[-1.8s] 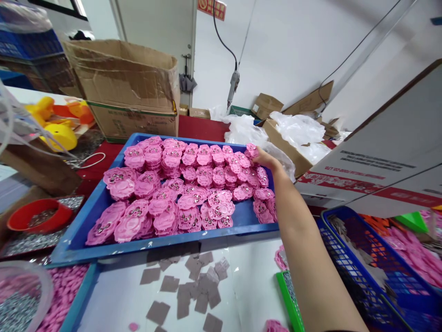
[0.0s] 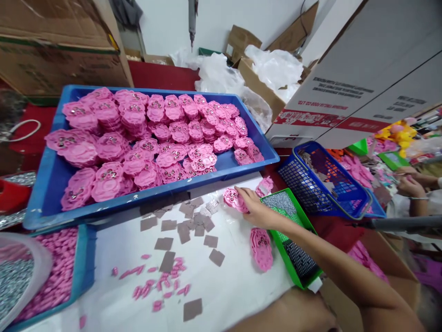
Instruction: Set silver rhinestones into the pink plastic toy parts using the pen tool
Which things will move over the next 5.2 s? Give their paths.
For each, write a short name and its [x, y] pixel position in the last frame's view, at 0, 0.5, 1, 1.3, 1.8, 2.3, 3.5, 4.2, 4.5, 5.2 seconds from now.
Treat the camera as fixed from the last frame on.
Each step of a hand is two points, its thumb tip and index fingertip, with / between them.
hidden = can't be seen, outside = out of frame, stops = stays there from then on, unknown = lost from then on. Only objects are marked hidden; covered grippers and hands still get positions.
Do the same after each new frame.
pink plastic toy part: [264, 187] [264, 187] [264, 187] [265, 190] [261, 189] [255, 321] [257, 308] [263, 325] [258, 308] [257, 299]
left hand: outside/[325, 330] outside/[328, 331] outside outside outside outside [253, 319]/[255, 310] outside [259, 304]/[256, 300] [257, 298]/[257, 293]
right hand: [247, 213]/[232, 185] [232, 217]/[234, 186] [237, 216]/[239, 185] [274, 184]/[257, 179] [271, 189]/[261, 183] [274, 317]/[266, 306] [292, 207]/[284, 207] outside [271, 306]/[265, 300] [269, 299]/[261, 293]

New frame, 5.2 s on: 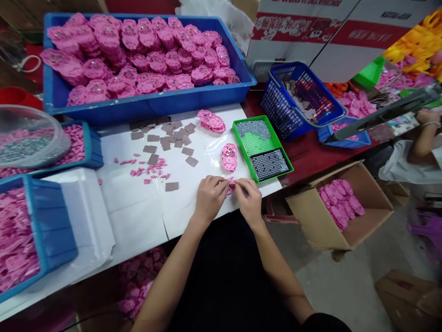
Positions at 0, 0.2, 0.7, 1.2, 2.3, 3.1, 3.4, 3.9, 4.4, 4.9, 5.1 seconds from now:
pink plastic toy part: [230, 187] [231, 185] [229, 186] [228, 188] [228, 185] [226, 187] [226, 187] [229, 190] [233, 189] [245, 196] [248, 195]
gray electric screwdriver: [378, 116] [378, 116] [378, 116] [378, 116] [378, 116] [378, 116] [378, 116] [378, 116] [375, 108] [319, 161] [311, 167]
left hand: [228, 184]/[230, 183] [229, 184]/[229, 183] [227, 183]/[230, 183] [226, 184]/[230, 184] [229, 193]/[234, 190] [228, 191]/[228, 171] [227, 190]/[228, 171] [231, 193]/[234, 184] [232, 195]/[239, 187] [249, 200]/[251, 189] [250, 198]/[253, 188]
right hand: [237, 184]/[233, 182] [239, 184]/[235, 182] [235, 184]/[230, 182] [233, 185]/[230, 183] [234, 188]/[233, 190] [232, 184]/[227, 183] [231, 184]/[227, 182] [307, 170]/[308, 162] [358, 121]/[360, 127] [276, 168]/[278, 166] [273, 170]/[276, 169]

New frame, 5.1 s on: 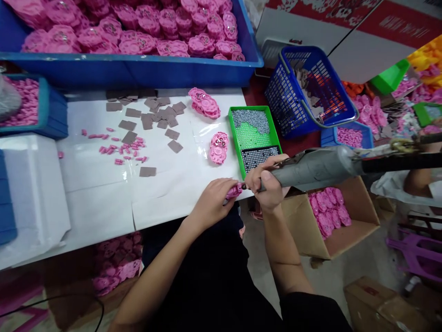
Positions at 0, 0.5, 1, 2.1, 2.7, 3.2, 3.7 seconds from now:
gray electric screwdriver: [307, 170] [302, 168] [297, 169] [287, 166] [306, 175] [289, 166] [316, 187]
right hand: [262, 167]/[267, 166] [267, 168]/[272, 167] [259, 168]/[266, 167] [254, 170]/[259, 163] [263, 170]/[270, 169] [250, 167]/[257, 162] [269, 174]/[274, 172]

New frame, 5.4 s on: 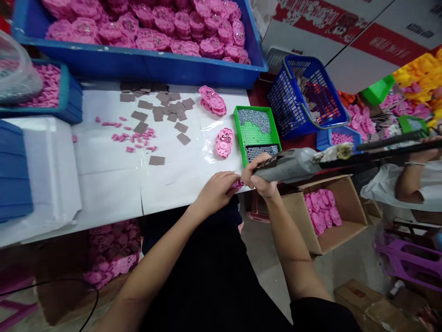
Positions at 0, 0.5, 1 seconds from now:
pink plastic toy part: [236, 184] [240, 187] [197, 187]
gray electric screwdriver: hidden [416, 149] [435, 119]
left hand: [239, 187]/[243, 183] [242, 190]/[246, 181] [198, 179]/[197, 171]

